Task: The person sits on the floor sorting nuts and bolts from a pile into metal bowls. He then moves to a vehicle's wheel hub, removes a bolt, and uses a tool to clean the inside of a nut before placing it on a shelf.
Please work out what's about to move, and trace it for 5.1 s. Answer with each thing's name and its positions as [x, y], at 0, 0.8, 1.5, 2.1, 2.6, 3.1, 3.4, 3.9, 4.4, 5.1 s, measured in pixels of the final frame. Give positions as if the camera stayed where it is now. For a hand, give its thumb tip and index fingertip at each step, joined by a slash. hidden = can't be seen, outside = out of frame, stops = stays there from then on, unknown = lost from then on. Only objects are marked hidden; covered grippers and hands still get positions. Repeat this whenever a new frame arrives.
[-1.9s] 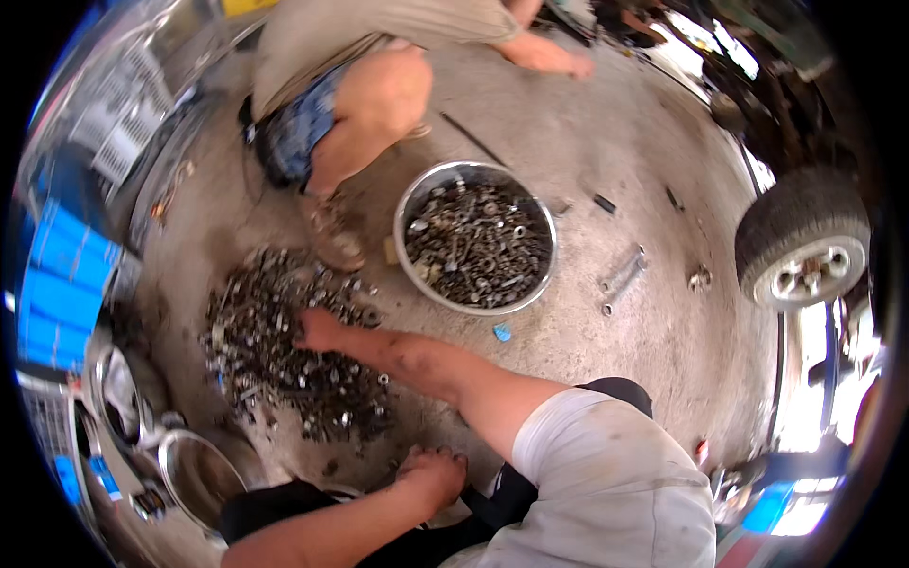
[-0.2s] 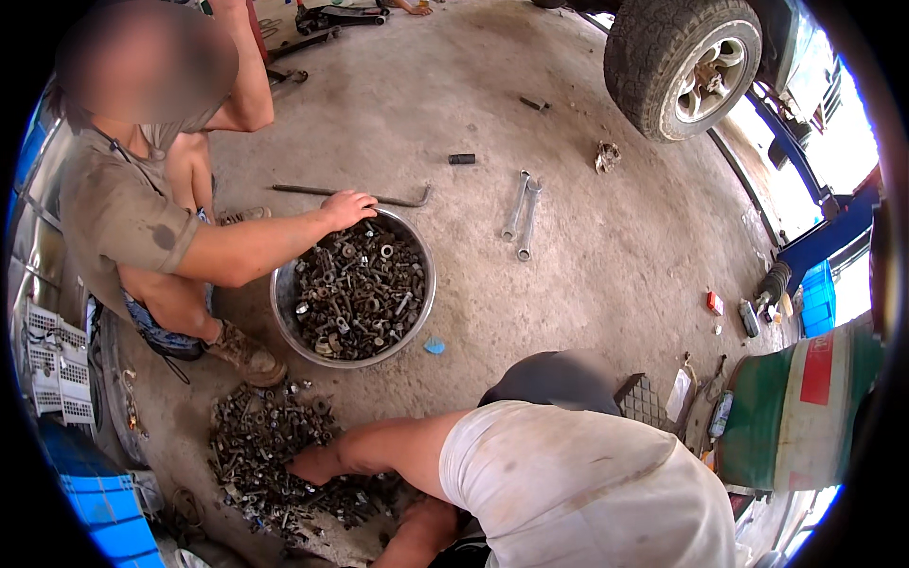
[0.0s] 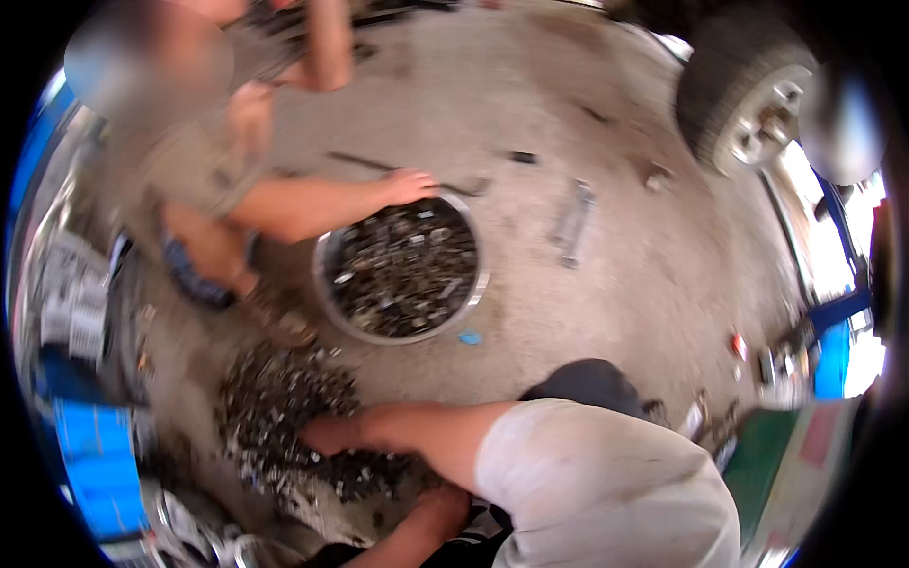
left hand: [459, 472]/[463, 460] [494, 502]/[485, 479] [478, 515]/[474, 499] [490, 523]/[484, 498] [486, 515]/[482, 495] [496, 517]/[488, 489] [491, 517]/[489, 490] [488, 516]/[483, 492] [478, 517]/[478, 493] [481, 503]/[477, 486]
right hand: [324, 450]/[310, 441] [288, 479]/[268, 462] [352, 527]/[332, 519] [306, 455]/[285, 436] [356, 512]/[331, 504] [324, 469]/[306, 461] [348, 474]/[328, 463] [336, 451]/[326, 446] [343, 462]/[330, 459] [337, 457]/[337, 446]

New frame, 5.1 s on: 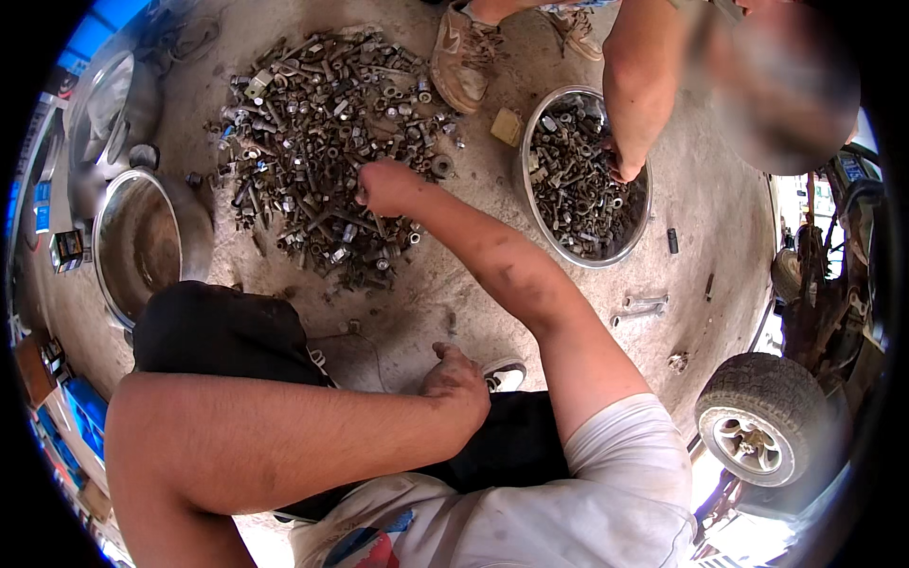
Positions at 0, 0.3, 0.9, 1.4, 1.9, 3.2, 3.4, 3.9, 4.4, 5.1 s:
left hand: [447, 408]/[453, 389] [451, 409]/[456, 389] [442, 406]/[447, 387] [440, 408]/[445, 386] [443, 409]/[446, 390] [439, 418]/[449, 393] [422, 421]/[436, 393] [401, 418]/[415, 393] [402, 428]/[417, 401] [393, 434]/[414, 401]
right hand: [362, 204]/[373, 198] [416, 125]/[424, 119] [425, 142]/[426, 131] [424, 141]/[420, 122] [427, 138]/[420, 130] [412, 110]/[417, 109] [375, 113]/[375, 101] [343, 101]/[351, 92] [328, 101]/[336, 95] [317, 104]/[337, 99]

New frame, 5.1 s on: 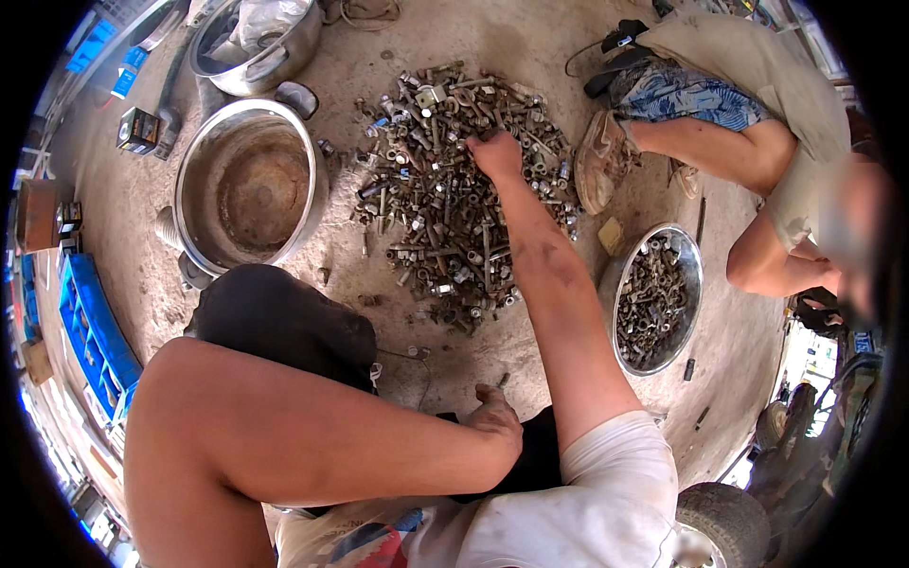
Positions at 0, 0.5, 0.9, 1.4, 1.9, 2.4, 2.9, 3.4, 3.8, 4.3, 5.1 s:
silver lug nut: [473, 141] [527, 155] [571, 186] [499, 216] hidden hidden hidden hidden hidden hidden hidden
steel hex nut: hidden hidden hidden hidden hidden hidden hidden hidden hidden [469, 252] [483, 230]
left hand: [457, 464]/[478, 440] [473, 453]/[494, 433] [496, 447]/[509, 427] [484, 451]/[498, 436] [494, 432]/[504, 404] [472, 428]/[481, 393] [481, 419]/[506, 380] [491, 433]/[495, 416] [485, 482]/[491, 466] [471, 483]/[489, 464] [478, 486]/[499, 461]
right hand: [471, 142]/[486, 144] [543, 150]/[524, 147] [594, 181]/[567, 183] [497, 228]/[501, 223] [457, 223]/[468, 226] [443, 227]/[453, 223] [447, 236]/[457, 234] [455, 240]/[459, 236] [484, 224]/[493, 214] [470, 264]/[470, 241] [482, 246]/[478, 222]

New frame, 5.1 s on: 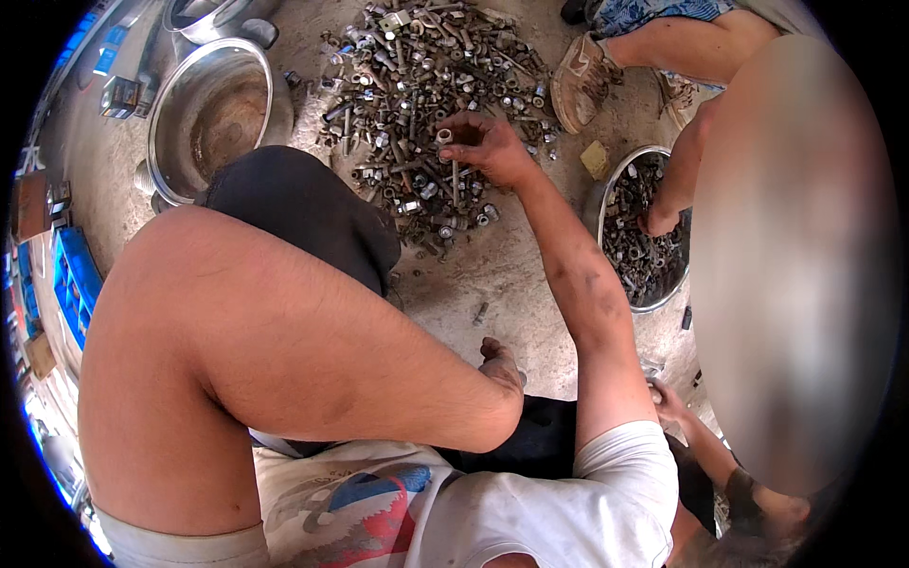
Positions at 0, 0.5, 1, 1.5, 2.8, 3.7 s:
left hand: [442, 421]/[469, 395] [434, 408]/[451, 383] [451, 398]/[469, 383] [473, 376]/[469, 356] [451, 403]/[470, 379] [454, 406]/[473, 380]
right hand: [444, 154]/[440, 130] [430, 158]/[438, 134] [415, 163]/[422, 141] [397, 157]/[402, 132] [510, 213]/[505, 205] [507, 219]/[501, 199]

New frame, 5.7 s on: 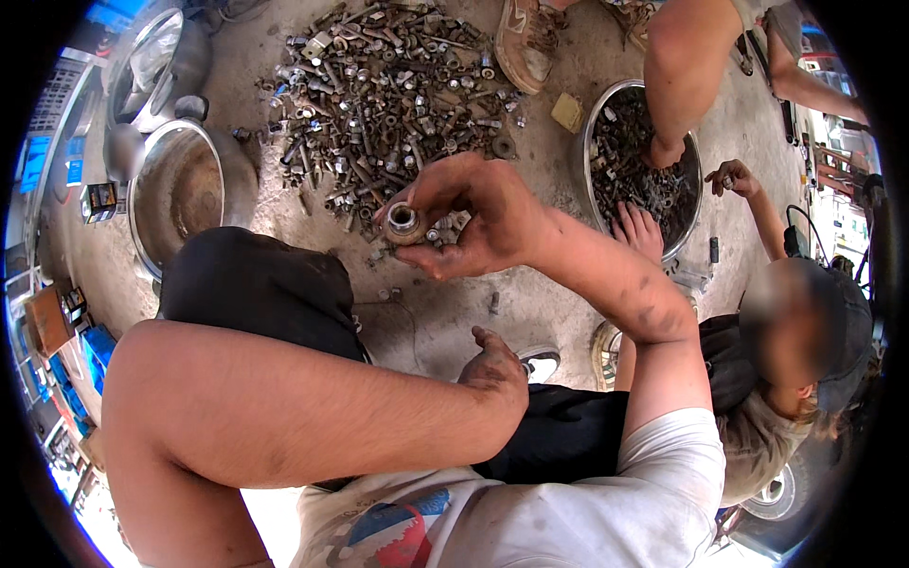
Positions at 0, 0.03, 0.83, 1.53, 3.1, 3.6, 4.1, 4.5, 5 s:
chrome flanged lug nut: [403, 222] [403, 222] [405, 155] hidden hidden hidden hidden hidden hidden
left hand: [465, 407]/[486, 378] [465, 407]/[486, 378] [479, 396]/[486, 375] [485, 488]/[481, 443] unknown
right hand: [411, 258]/[406, 192] [410, 258]/[405, 193] [423, 120]/[394, 139] [467, 268]/[463, 286] unknown

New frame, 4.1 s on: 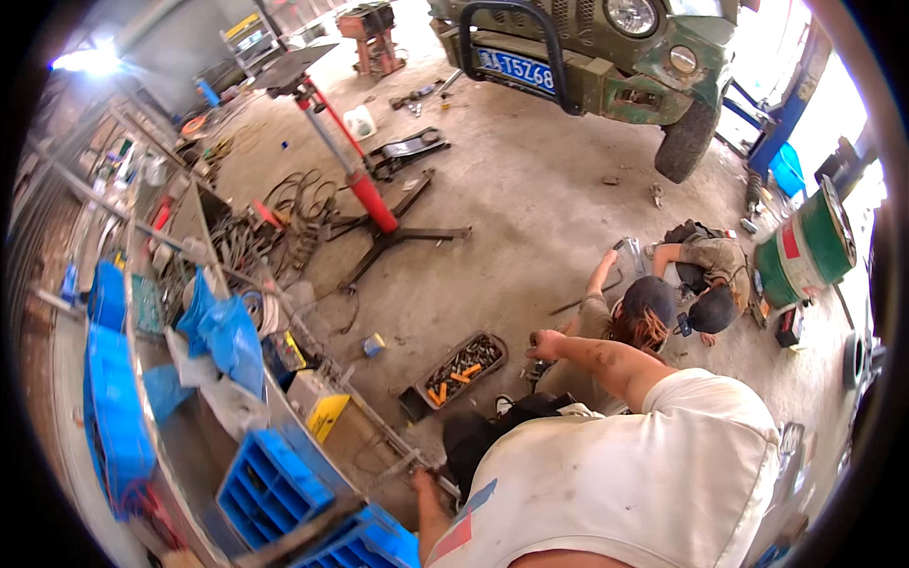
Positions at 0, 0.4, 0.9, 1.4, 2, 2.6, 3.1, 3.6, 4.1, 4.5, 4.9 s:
chrome flanged lug nut: hidden hidden hidden hidden [414, 71] hidden hidden [427, 9] [449, 22] [459, 16] [480, 40]
left hand: [420, 464]/[424, 464] [408, 381]/[413, 387] [401, 209]/[402, 216] [393, 155]/[395, 159] [389, 128]/[393, 132] [348, 62]/[349, 65] [383, 39]/[384, 43] [407, 16]/[406, 19] [463, 10]/[463, 12] [462, 19]/[464, 21] [470, 42]/[473, 44]
right hand: [528, 355]/[536, 345] [551, 319]/[560, 322] [542, 207]/[541, 213] [486, 118]/[497, 117] [412, 71]/[420, 72] [420, 61]/[424, 64] [416, 48]/[416, 48] [428, 8]/[426, 9] [448, 21]/[450, 24] [458, 14]/[459, 17] [479, 38]/[479, 41]

